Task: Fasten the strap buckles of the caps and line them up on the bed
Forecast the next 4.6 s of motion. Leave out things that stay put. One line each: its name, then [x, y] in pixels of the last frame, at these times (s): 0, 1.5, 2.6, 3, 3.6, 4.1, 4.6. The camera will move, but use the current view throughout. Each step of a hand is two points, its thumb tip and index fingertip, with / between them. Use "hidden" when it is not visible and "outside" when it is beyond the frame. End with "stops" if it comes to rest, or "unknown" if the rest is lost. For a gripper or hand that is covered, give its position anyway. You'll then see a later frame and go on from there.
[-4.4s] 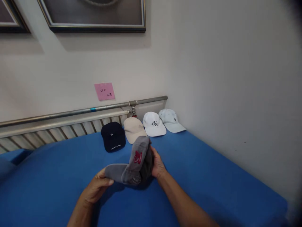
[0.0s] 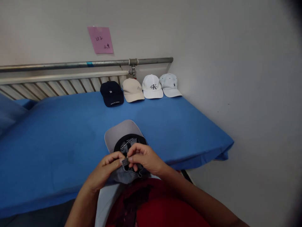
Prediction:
left hand: [124, 159]/[124, 165] [126, 163]/[123, 163] [132, 165]/[130, 164] [132, 166]/[130, 165] [126, 159]/[124, 158] [126, 161]/[123, 164] [122, 163]/[119, 164]
right hand: [129, 159]/[129, 156] [131, 157]/[131, 154] [133, 162]/[133, 161] [131, 163]/[133, 159] [129, 165]/[127, 159] [127, 166]/[124, 161] [130, 165]/[124, 161]

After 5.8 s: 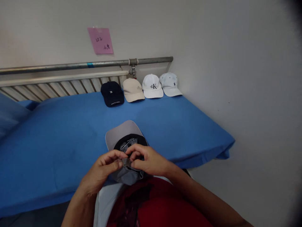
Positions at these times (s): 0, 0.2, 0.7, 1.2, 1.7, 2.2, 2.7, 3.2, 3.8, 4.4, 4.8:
left hand: [124, 161]/[125, 157] [125, 163]/[127, 158] [125, 162]/[128, 159] [124, 163]/[123, 168] [118, 159]/[118, 162] [118, 159]/[118, 162] [118, 161]/[118, 158] [120, 165]/[120, 164] [122, 166]/[124, 159] [128, 159]/[127, 154] [129, 159]/[128, 155]
right hand: [132, 164]/[126, 157] [134, 162]/[129, 157] [137, 158]/[135, 159] [137, 161]/[134, 157] [140, 159]/[136, 159] [142, 151]/[140, 153] [145, 153]/[142, 155] [152, 153]/[148, 155] [131, 162]/[126, 161] [135, 163]/[128, 168] [135, 165]/[131, 168]

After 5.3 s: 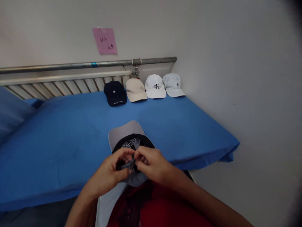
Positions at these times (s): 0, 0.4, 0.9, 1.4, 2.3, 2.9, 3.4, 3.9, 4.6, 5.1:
left hand: [133, 170]/[137, 154] [132, 165]/[135, 155] [128, 165]/[127, 158] [132, 161]/[129, 157] [125, 157]/[122, 155] [118, 161]/[117, 159] [120, 159]/[120, 158] [122, 159]/[122, 158] [124, 161]/[124, 160] [126, 161]/[127, 159]
right hand: [139, 163]/[136, 163] [138, 164]/[139, 163] [138, 163]/[139, 157] [137, 162]/[133, 164] [134, 164]/[128, 157] [140, 153]/[137, 154] [149, 137]/[144, 135] [159, 127]/[155, 131] [134, 157]/[135, 163] [134, 162]/[134, 168]

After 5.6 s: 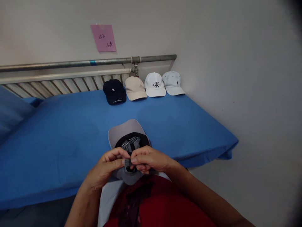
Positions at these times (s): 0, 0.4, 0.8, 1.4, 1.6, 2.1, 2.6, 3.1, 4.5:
left hand: [127, 159]/[127, 157] [127, 158]/[124, 156] [128, 160]/[123, 155] [128, 163]/[129, 161] [127, 164]/[128, 163] [129, 162]/[126, 163] [131, 164]/[129, 164] [128, 160]/[125, 162] [127, 157]/[126, 160]
right hand: [131, 161]/[133, 166] [129, 161]/[127, 158] [130, 163]/[126, 163] [135, 152]/[136, 151] [134, 157]/[135, 155] [134, 161]/[132, 161] [133, 163]/[133, 163] [130, 169]/[128, 158] [132, 164]/[125, 159]

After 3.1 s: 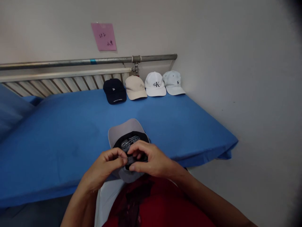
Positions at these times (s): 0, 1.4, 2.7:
right hand: [130, 168]/[128, 158] [132, 163]/[125, 159] [146, 152]/[144, 152]

